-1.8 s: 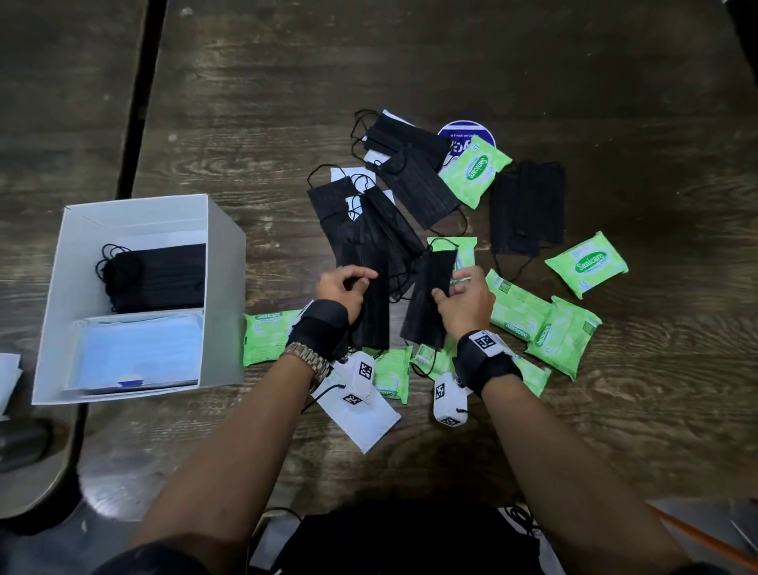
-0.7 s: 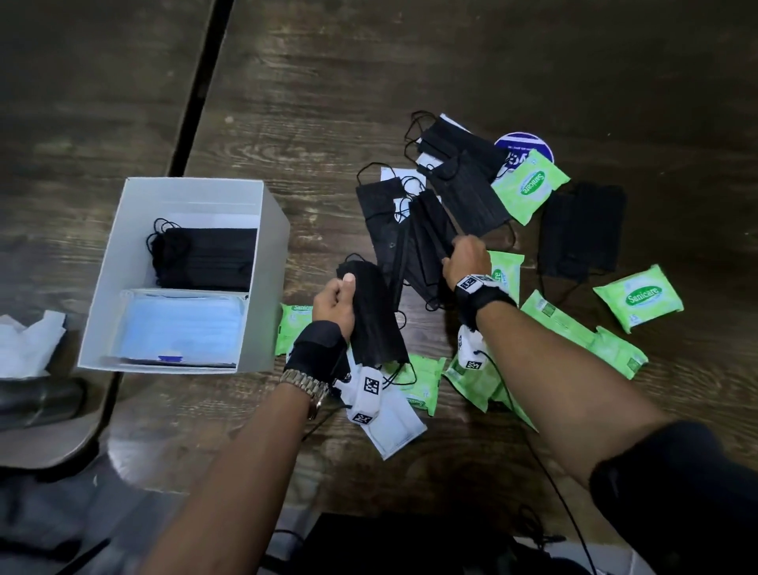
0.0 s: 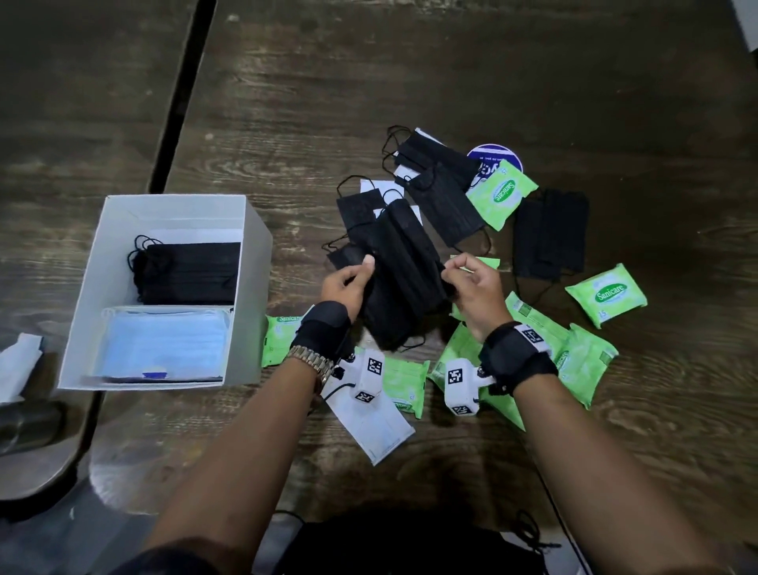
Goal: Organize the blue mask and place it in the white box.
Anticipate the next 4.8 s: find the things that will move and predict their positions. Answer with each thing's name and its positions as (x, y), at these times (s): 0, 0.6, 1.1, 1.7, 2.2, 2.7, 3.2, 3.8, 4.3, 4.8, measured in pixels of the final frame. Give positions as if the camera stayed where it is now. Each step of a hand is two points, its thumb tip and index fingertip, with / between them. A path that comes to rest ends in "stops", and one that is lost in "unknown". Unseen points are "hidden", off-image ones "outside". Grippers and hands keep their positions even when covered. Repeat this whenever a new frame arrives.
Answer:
stack of black masks: (377, 301) (372, 293) (343, 304) (369, 301) (375, 296) (348, 304) (357, 303) (368, 290) (375, 276) (382, 268)
black face mask: (411, 255) (379, 285) hidden hidden hidden hidden hidden hidden hidden hidden
black face mask: hidden (408, 250) (405, 252) (398, 263) (389, 281) hidden hidden hidden hidden hidden
black face mask: hidden hidden hidden hidden hidden (405, 263) (421, 257) (376, 281) hidden hidden
left hand: (372, 259)/(378, 272) (369, 281)/(352, 266) (339, 292)/(347, 284) (364, 269)/(366, 279) (359, 289)/(353, 275) (345, 299)/(344, 287) (351, 295)/(353, 286) (368, 281)/(361, 286) (365, 282)/(342, 238) (367, 276)/(360, 259)
right hand: (442, 274)/(447, 275) (410, 310)/(410, 313) (412, 274)/(429, 264) (392, 301)/(395, 295) (383, 297)/(403, 277) (400, 296)/(408, 285) (435, 279)/(430, 278) (374, 311)/(380, 310) (384, 287)/(389, 268) (385, 286)/(393, 267)

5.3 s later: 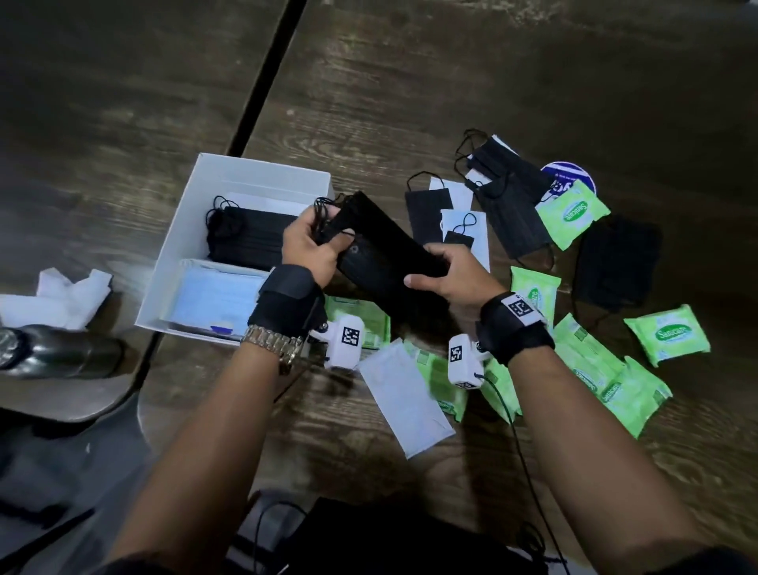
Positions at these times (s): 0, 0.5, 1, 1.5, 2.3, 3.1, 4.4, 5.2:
stack of black masks: (381, 251) (254, 223) (261, 238) (273, 248) (255, 242) stops
bunch of black masks: (457, 245) (457, 245) (457, 245) (457, 245) (447, 268) (451, 309) (403, 273) (406, 268)
black face mask: (426, 216) (426, 216) (426, 216) (426, 216) (426, 216) (426, 216) (429, 224) (405, 249)
left hand: (350, 236)/(344, 222) (211, 220)/(218, 219) (229, 246)/(215, 225) (265, 246)/(270, 235) (394, 193)/(397, 194) (453, 276)/(454, 278) (392, 270)/(379, 241) (417, 236)/(412, 261)
right hand: (404, 278)/(412, 270) (298, 220)/(288, 187) (285, 246)/(289, 209) (284, 236)/(288, 236) (424, 263)/(466, 261) (441, 294)/(455, 284) (438, 261)/(434, 259) (429, 278)/(430, 279)

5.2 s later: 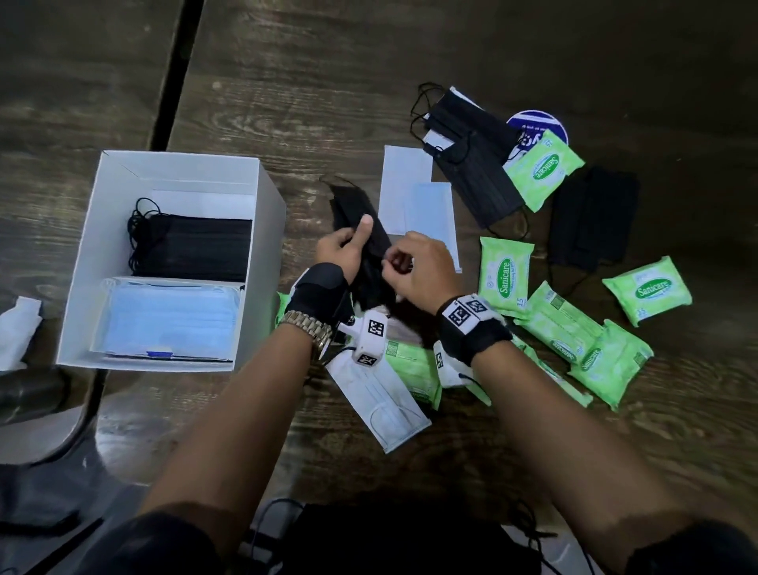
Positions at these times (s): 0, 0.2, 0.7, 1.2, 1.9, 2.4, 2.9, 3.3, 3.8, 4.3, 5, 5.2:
bunch of black masks: (365, 255) (371, 244) (405, 245) (389, 193) (432, 234) (407, 227) (405, 216) (415, 218) (379, 268) (410, 270) (410, 260) (416, 261)
black face mask: (481, 181) (481, 181) (482, 178) (468, 183) (426, 228) hidden hidden hidden hidden hidden hidden hidden
black face mask: (475, 124) (475, 124) (475, 124) (475, 124) (475, 124) (475, 124) (473, 115) (459, 171) (442, 229) (436, 220) (411, 244) hidden
left hand: (369, 220)/(368, 248) (371, 229)/(372, 236) (383, 231)/(389, 195) (390, 180)/(388, 175) (424, 219)/(416, 232) (382, 223)/(400, 209) (387, 210)/(397, 200) (400, 209)/(407, 199) (367, 253)/(372, 245) (409, 241)/(410, 250) (401, 261)/(398, 247) (403, 262)/(397, 239)
right hand: (387, 266)/(389, 267) (376, 290)/(382, 290) (479, 218)/(483, 218) (484, 217)/(480, 217) (446, 238)/(466, 226) (480, 175)/(480, 171) (500, 145)/(498, 145) (481, 198)/(480, 193) (443, 271)/(443, 274) (444, 255)/(444, 262) (422, 271)/(430, 262) (418, 272)/(423, 252)

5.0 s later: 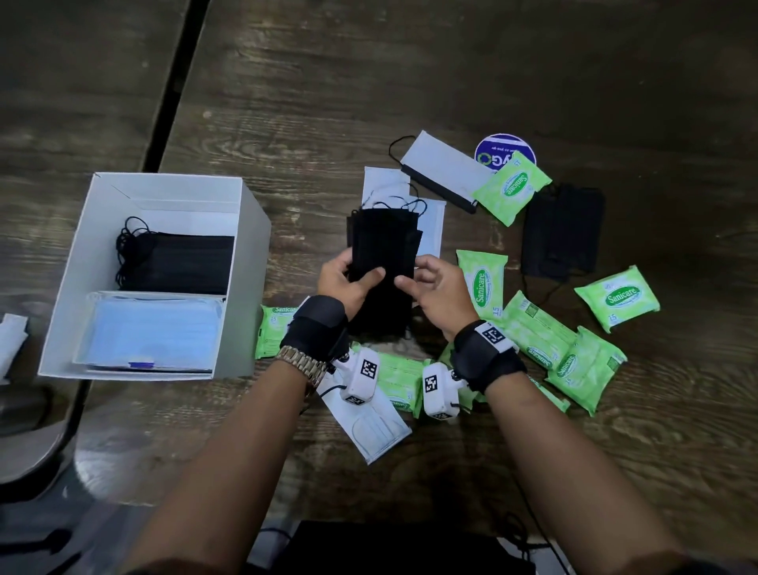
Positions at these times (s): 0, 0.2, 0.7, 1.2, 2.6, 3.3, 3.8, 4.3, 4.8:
bunch of black masks: (384, 269) (389, 270) (389, 271) (350, 260) (159, 259) (180, 260) stops
left hand: (377, 272)/(374, 259) (378, 272)/(373, 251) (375, 290)/(364, 255) (321, 242)/(298, 205) (158, 287)/(145, 264) (179, 274)/(184, 245) (192, 221)/(173, 163) (456, 239)/(461, 186) (544, 258)/(539, 230)
right hand: (397, 280)/(405, 273) (393, 282)/(398, 263) (394, 289)/(401, 260) (365, 251)/(363, 235) (216, 280)/(207, 266) (220, 263)/(212, 259) (263, 213)/(267, 186) (516, 253)/(527, 243) (579, 244)/(608, 233)

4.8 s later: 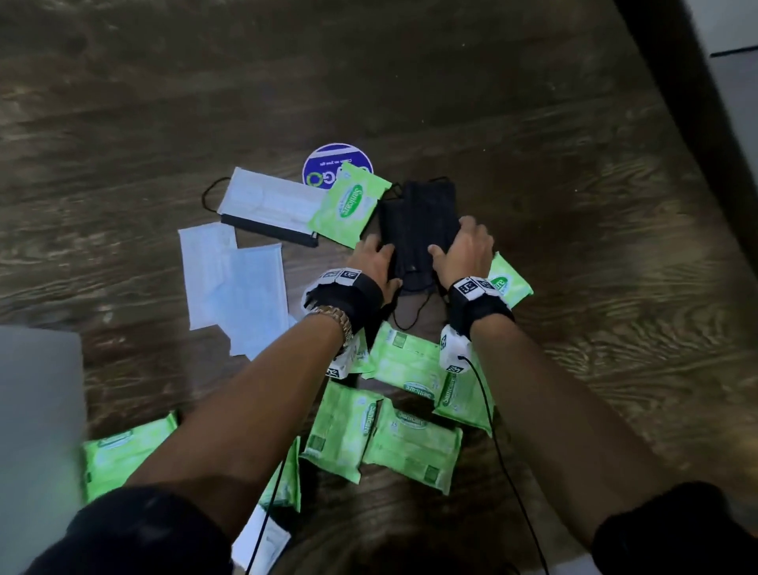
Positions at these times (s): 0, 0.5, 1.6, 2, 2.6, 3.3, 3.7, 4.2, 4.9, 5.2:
small pile of black masks: (419, 231) (407, 223) (212, 301) (202, 314) (234, 325) (212, 338) (216, 352) (5, 400) outside outside
black face mask: (268, 231) (268, 231) (261, 228) (251, 241) (222, 310) hidden hidden hidden hidden hidden
left hand: (400, 276)/(389, 244) (399, 222)/(396, 251) (188, 293)/(193, 284) (179, 302)/(179, 294) (180, 315)/(212, 323) (176, 371)/(159, 340) (193, 374)/(177, 351) outside outside outside
right hand: (434, 247)/(460, 226) (429, 238)/(440, 237) (304, 235)/(308, 237) (285, 249)/(281, 253) (262, 346)/(272, 336) (223, 353)/(221, 338) (228, 363)/(228, 343) (15, 409)/(9, 368) outside outside

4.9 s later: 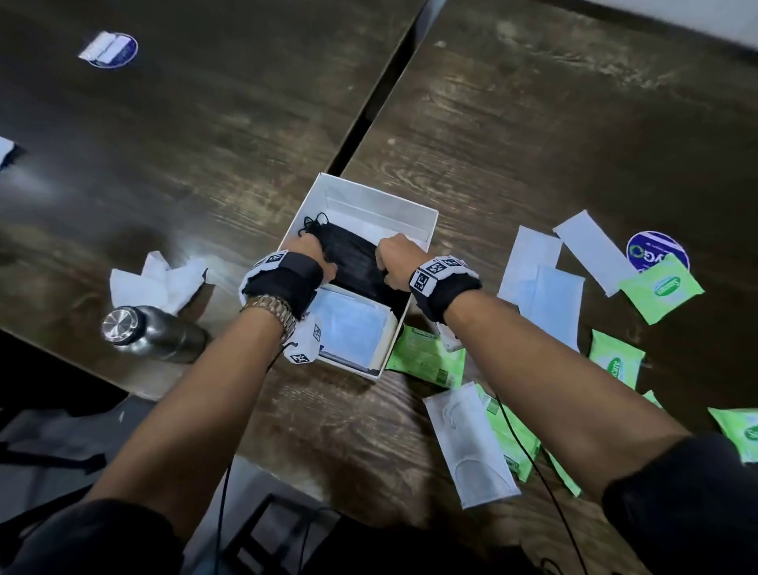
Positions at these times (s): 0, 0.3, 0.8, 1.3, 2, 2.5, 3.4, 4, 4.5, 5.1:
blue face masks: (554, 307) (554, 307) (554, 307) (548, 312) (549, 318) (545, 327) (473, 290) (479, 263) (520, 309) (530, 307)
blue mask with white back: (528, 264) (528, 264) (528, 264) (528, 264) (528, 264) (528, 264) (521, 273) (523, 302) (531, 315) (531, 310)
left hand: (339, 262)/(314, 258) (325, 271)/(303, 255) (349, 269)/(345, 258) (531, 230)/(529, 226) (544, 333)/(542, 327) (564, 323)/(540, 319) (470, 293)/(492, 287) (524, 306)/(494, 268) (557, 301)/(547, 301) (535, 288)/(541, 259)
right hand: (393, 274)/(385, 266) (370, 279)/(375, 247) (365, 274)/(373, 245) (568, 309)/(578, 314) (562, 341)/(569, 343) (550, 355)/(552, 334) (536, 316)/(535, 312) (558, 314)/(556, 315) (568, 286)/(570, 278) (608, 284)/(606, 280)

